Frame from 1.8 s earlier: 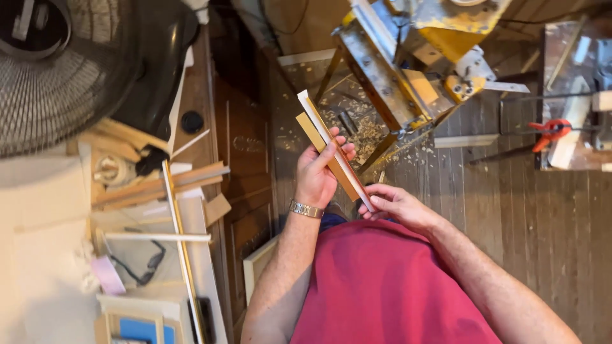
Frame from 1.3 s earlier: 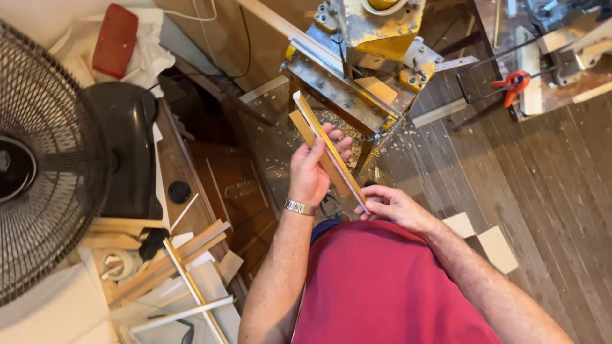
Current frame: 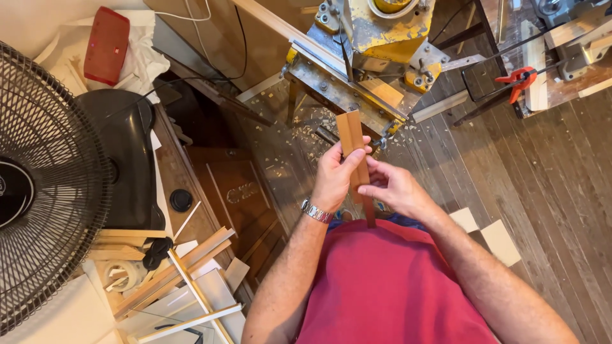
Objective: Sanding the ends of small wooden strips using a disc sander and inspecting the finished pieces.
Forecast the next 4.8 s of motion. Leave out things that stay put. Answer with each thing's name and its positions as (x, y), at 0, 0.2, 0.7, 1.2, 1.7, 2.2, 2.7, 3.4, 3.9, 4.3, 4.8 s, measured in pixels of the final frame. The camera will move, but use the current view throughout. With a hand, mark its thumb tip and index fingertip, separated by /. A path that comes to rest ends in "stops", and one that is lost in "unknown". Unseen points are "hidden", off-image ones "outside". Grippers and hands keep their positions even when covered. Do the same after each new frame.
pair of wooden molding strips: (358, 162) (358, 163) (320, 170) (329, 185) (330, 180) (343, 160) (335, 165) (328, 155) (333, 155) (329, 159) (322, 165)
small pale wooden stick: hidden hidden (374, 154) (373, 189) (380, 180) (315, 162) (319, 161) (307, 152) (313, 153) (312, 136) (308, 146)
left hand: (363, 148)/(367, 136) (364, 147)/(369, 135) (369, 169)/(365, 170) (372, 197)/(367, 202) (377, 192)/(372, 192) (337, 171)/(328, 153) (338, 156)/(331, 150) (325, 145)/(316, 137) (333, 147)/(325, 137) (331, 158)/(326, 145) (330, 173)/(327, 147)
right hand: (358, 190)/(360, 173) (355, 194)/(358, 188) (376, 175)/(376, 158) (368, 216)/(367, 209) (377, 202)/(380, 206) (368, 204)/(363, 215) (366, 200)/(358, 218) (371, 199)/(360, 198) (376, 189)/(361, 207) (376, 199)/(359, 206) (364, 202)/(368, 181)

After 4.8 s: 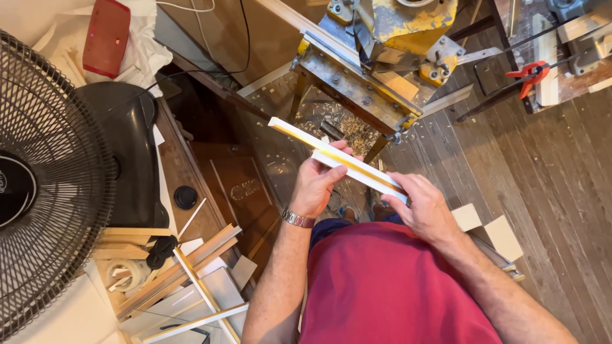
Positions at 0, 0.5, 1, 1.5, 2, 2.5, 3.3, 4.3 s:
pair of wooden molding strips: (339, 161) (324, 166) (330, 161) (352, 153) (385, 136) (401, 145) (381, 148) (375, 151)
small pale wooden stick: (325, 140) (314, 144) (335, 139) (358, 133) (383, 126) (396, 123) (361, 127) (358, 130)
left hand: (349, 169)/(344, 142) (334, 176)/(331, 150) (339, 166)/(337, 151) (361, 149)/(358, 149) (405, 149)/(398, 131) (411, 136)/(411, 129) (376, 138)/(373, 130) (371, 142)/(372, 134)
right hand: (382, 198)/(386, 177) (368, 197)/(373, 176) (369, 196)/(377, 175) (399, 183)/(405, 162) (443, 175)/(432, 163) (464, 159)/(444, 182) (439, 137)/(423, 169) (433, 146)/(418, 175)

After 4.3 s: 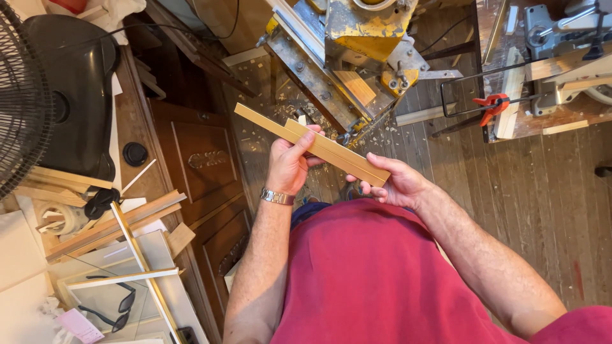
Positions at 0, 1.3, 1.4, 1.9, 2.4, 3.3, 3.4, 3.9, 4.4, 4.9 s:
pair of wooden molding strips: (315, 144) (364, 153) (395, 149) (398, 110) (378, 115) (364, 103) (366, 97) (365, 95) (368, 99) (354, 83)
small pale wooden stick: (302, 120) (307, 138) (324, 138) (358, 128) (398, 116) hidden hidden hidden hidden hidden
left hand: (311, 134)/(316, 128) (309, 152)/(320, 153) (319, 151)/(332, 154) (388, 120)/(401, 106) (394, 110)/(393, 112) (361, 91)/(360, 93) (359, 91)/(360, 93) (363, 95)/(370, 78) (364, 86)/(366, 88) (364, 92)/(368, 81)
right hand: (368, 151)/(350, 176) (399, 202)/(390, 203) (428, 199)/(419, 196) (439, 148)/(429, 145) (423, 149)/(413, 144) (385, 126)/(383, 121) (378, 117)/(385, 101) (387, 92)/(388, 93) (372, 99)/(368, 96) (370, 101)/(367, 94)

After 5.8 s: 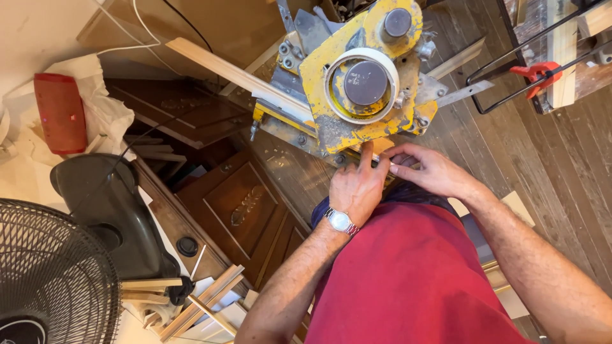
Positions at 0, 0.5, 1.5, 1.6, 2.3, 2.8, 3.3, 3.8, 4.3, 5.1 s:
pair of wooden molding strips: (376, 159) (390, 166) (385, 162) (385, 163) (387, 166) (385, 165) (385, 162) (386, 163) (370, 158) (370, 160)
left hand: (377, 168)/(383, 154) (371, 170)/(385, 156) (378, 169)/(380, 164) (379, 170)/(381, 165) (378, 172)/(384, 166) (377, 169)/(379, 163) (366, 160)/(379, 155) (372, 164)/(380, 157) (366, 165)/(374, 158) (364, 167)/(374, 156)
right hand: (388, 170)/(384, 157) (439, 179)/(432, 165) (431, 194)/(434, 184) (432, 193)/(435, 184) (434, 197)/(437, 186) (429, 199)/(436, 186) (435, 191)/(439, 185) (425, 179)/(418, 191) (399, 173)/(394, 185) (395, 175)/(396, 185)

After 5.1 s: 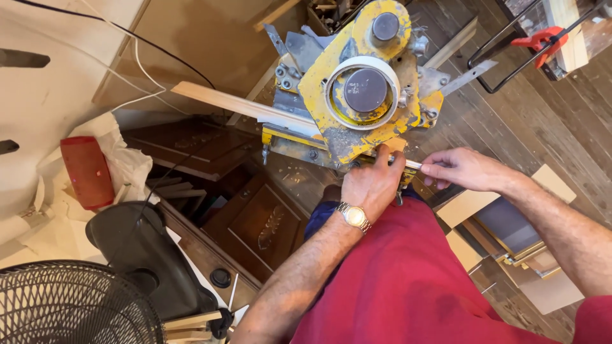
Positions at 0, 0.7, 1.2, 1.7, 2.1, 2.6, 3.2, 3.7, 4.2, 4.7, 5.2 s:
right hand: (422, 170)/(424, 181) (418, 167)/(425, 183) (415, 166)/(421, 180) (414, 167)/(423, 179) (413, 165)/(423, 177) (432, 153)/(433, 165) (452, 189)/(458, 173) (452, 175)/(451, 169) (451, 184)/(457, 173) (415, 162)/(421, 174) (414, 161)/(417, 173)

